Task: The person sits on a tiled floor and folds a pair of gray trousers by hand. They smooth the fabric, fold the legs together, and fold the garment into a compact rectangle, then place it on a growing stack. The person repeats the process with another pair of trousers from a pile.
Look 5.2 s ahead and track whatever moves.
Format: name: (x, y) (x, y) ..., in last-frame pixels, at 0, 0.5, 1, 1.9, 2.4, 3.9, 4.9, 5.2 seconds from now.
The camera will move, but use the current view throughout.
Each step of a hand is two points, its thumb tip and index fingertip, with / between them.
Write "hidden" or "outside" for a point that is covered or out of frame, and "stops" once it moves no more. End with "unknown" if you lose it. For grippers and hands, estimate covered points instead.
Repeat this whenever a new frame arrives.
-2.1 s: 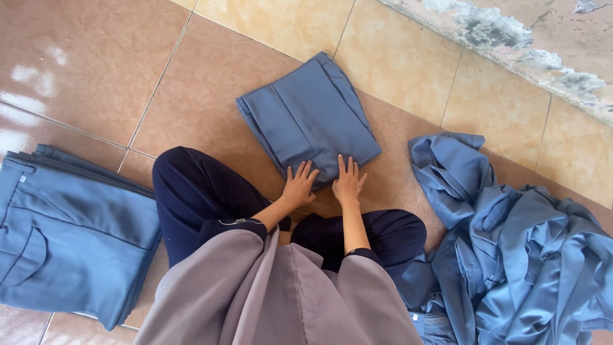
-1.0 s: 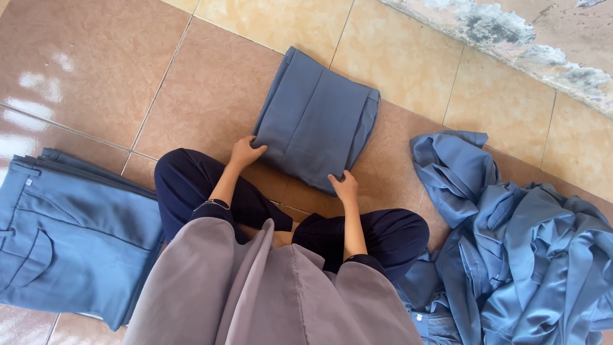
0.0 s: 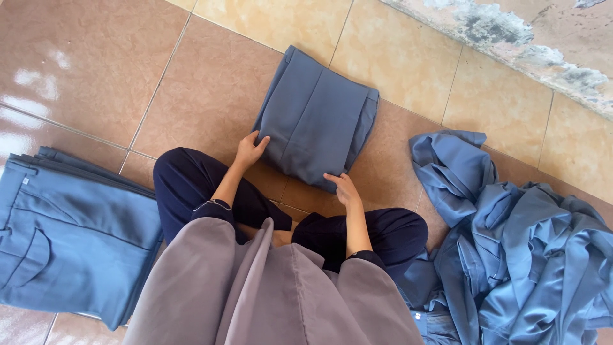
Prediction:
left hand: (269, 138)/(262, 135) (265, 147)/(255, 142) (267, 143)/(259, 140) (262, 142)/(254, 137) (275, 151)/(273, 134) (312, 173)/(305, 177) (257, 138)/(252, 137) (269, 147)/(257, 142)
right hand: (322, 174)/(326, 167) (325, 177)/(332, 172) (333, 168)/(342, 167) (342, 167)/(344, 171) (337, 167)/(353, 168) (330, 161)/(336, 152) (348, 175)/(361, 167) (345, 172)/(357, 170)

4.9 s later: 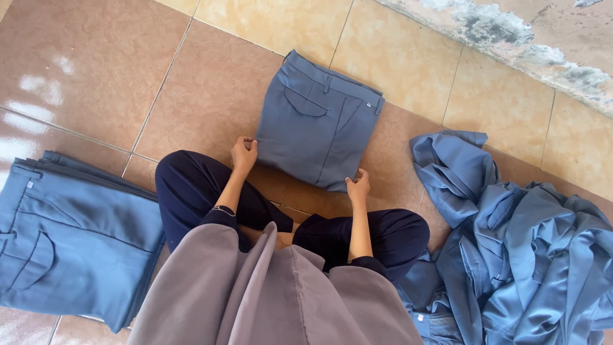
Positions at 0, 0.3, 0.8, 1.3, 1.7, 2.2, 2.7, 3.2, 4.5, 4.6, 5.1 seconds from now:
folded blue-gray trousers: (319, 123) (318, 124) (319, 125) (318, 124) (316, 132) (317, 133) (315, 132) (315, 133) (317, 133) (318, 133) (312, 146)
left hand: (256, 143)/(252, 141) (268, 151)/(256, 147) (280, 155)/(267, 153) (275, 149)/(266, 153) (283, 169)/(265, 160) (269, 144)/(260, 142) (258, 139)/(253, 139) (296, 178)/(293, 147) (278, 144)/(263, 125) (272, 143)/(261, 127) (278, 154)/(268, 147)
right hand: (348, 178)/(360, 170) (345, 175)/(357, 173) (334, 177)/(347, 179) (330, 178)/(348, 170) (333, 192)/(347, 187) (353, 174)/(356, 172) (350, 173)/(355, 175) (319, 175)/(339, 154) (340, 164)/(355, 153) (347, 166)/(364, 160) (343, 171)/(353, 170)

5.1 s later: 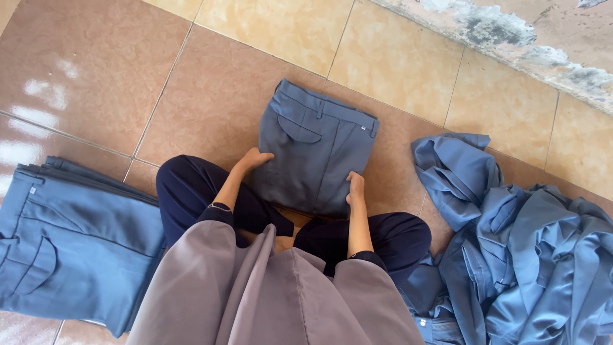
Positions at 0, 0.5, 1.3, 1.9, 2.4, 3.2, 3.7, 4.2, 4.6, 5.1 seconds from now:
folded blue-gray trousers: (313, 149) (316, 150) (261, 127) (75, 182) outside (77, 240) (78, 240) (57, 253) stops
left hand: (279, 157)/(269, 149) (271, 139)/(270, 140) (193, 133)/(202, 149) outside/(21, 263) outside (105, 299)/(102, 297) (115, 296)/(98, 304) (91, 257)/(60, 259) (94, 255)/(63, 257) (94, 251)/(65, 252)
right hand: (345, 174)/(354, 172) (344, 157)/(353, 162) (305, 127)/(327, 125) (145, 151)/(164, 127) (44, 205)/(51, 183) (135, 205)/(135, 182) (137, 207)/(124, 178) (95, 239)/(73, 219) (100, 237)/(84, 217) (105, 233)/(89, 213)

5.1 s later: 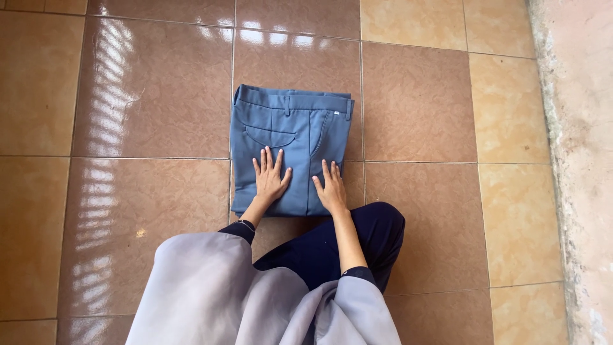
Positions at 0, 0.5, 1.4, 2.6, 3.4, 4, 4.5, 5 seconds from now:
left hand: (290, 169)/(283, 149) (338, 163)/(336, 140) (456, 250)/(473, 232) outside outside outside outside outside
right hand: (314, 177)/(324, 159) (363, 176)/(381, 158) (480, 299)/(510, 300) outside outside outside outside outside

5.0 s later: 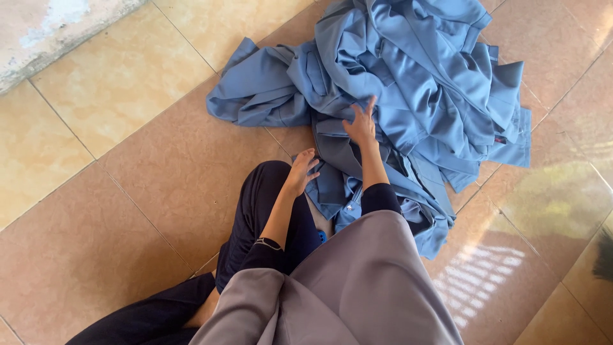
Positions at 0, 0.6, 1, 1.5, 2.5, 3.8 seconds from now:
crumpled blue-gray trousers: (397, 81) (393, 84) (387, 103) (380, 106) (381, 111) (371, 117)
left hand: (313, 150)/(312, 148) (311, 149)/(312, 147) (322, 150)/(305, 152) (318, 166)/(308, 159) (336, 146)/(312, 154) (325, 167)/(320, 165)
right hand: (343, 122)/(354, 107) (352, 129)/(352, 126) (329, 179)/(327, 184) (375, 117)/(378, 112) (337, 196)/(337, 198) (346, 166)/(359, 164)

